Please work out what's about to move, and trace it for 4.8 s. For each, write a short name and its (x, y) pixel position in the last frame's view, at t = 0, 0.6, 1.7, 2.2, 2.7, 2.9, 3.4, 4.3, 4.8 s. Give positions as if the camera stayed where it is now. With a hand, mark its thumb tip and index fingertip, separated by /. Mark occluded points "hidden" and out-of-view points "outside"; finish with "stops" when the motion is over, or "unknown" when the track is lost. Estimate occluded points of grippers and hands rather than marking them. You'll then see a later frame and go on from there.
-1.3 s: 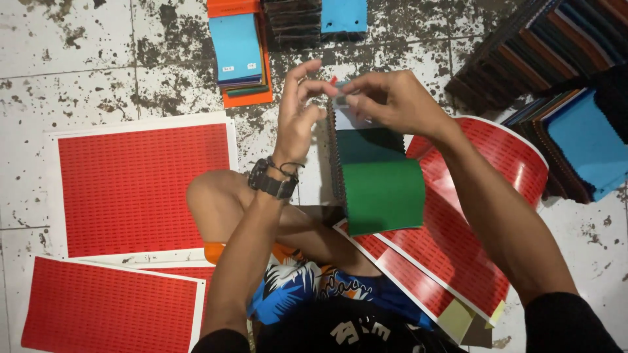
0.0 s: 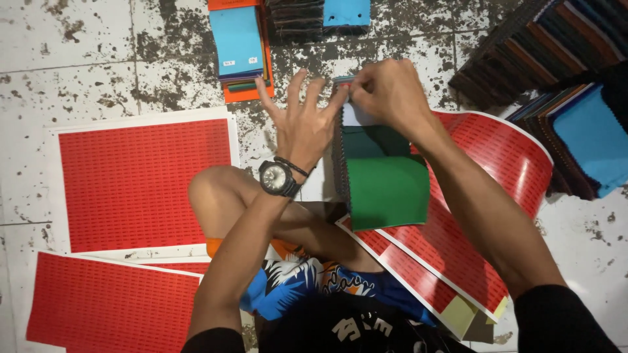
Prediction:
left hand: (321, 101)/(343, 88) (305, 102)/(318, 69) (312, 108)/(326, 96) (327, 99)/(342, 85) (312, 106)/(323, 84) (316, 105)/(333, 84) (318, 114)/(341, 98) (340, 114)/(347, 102) (345, 161)/(329, 126)
right hand: (357, 87)/(353, 94) (354, 81)/(364, 85) (354, 91)/(355, 98) (357, 86)/(360, 93) (362, 79)/(369, 83) (369, 103)/(376, 105) (373, 117)/(360, 88) (396, 226)/(386, 216) (375, 231)/(377, 198)

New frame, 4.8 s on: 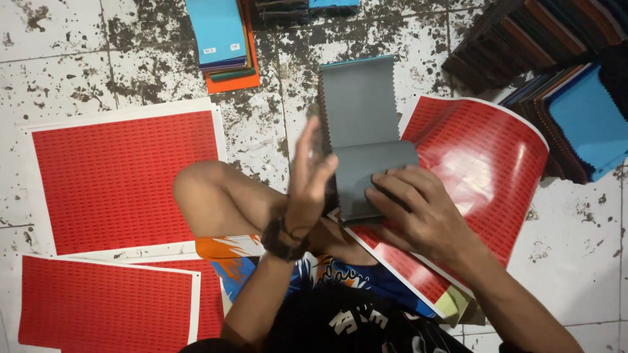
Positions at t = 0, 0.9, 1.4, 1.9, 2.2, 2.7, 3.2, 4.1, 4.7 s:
fabric swatch book: (365, 145) (363, 133) (363, 134) (356, 134) stops
curled glossy red sticker sheet: (465, 184) (465, 184) (465, 184) (465, 184) (462, 188) (446, 187) (452, 182) (462, 186) (457, 183)
left hand: (333, 157)/(316, 118) (345, 143)/(317, 110) (328, 144)/(314, 105) (375, 216)/(365, 212) (532, 257)/(551, 262) (502, 239)/(514, 221) (483, 260)/(496, 255) (511, 277)/(510, 272) (476, 270)/(525, 268)
right hand: (366, 227)/(368, 194) (403, 130)/(401, 99) (435, 124)/(407, 98) (454, 160)/(456, 143) (516, 231)/(534, 224) (488, 272)/(499, 268) (475, 263)/(471, 261) (490, 283)/(494, 272) (481, 266)/(478, 267)

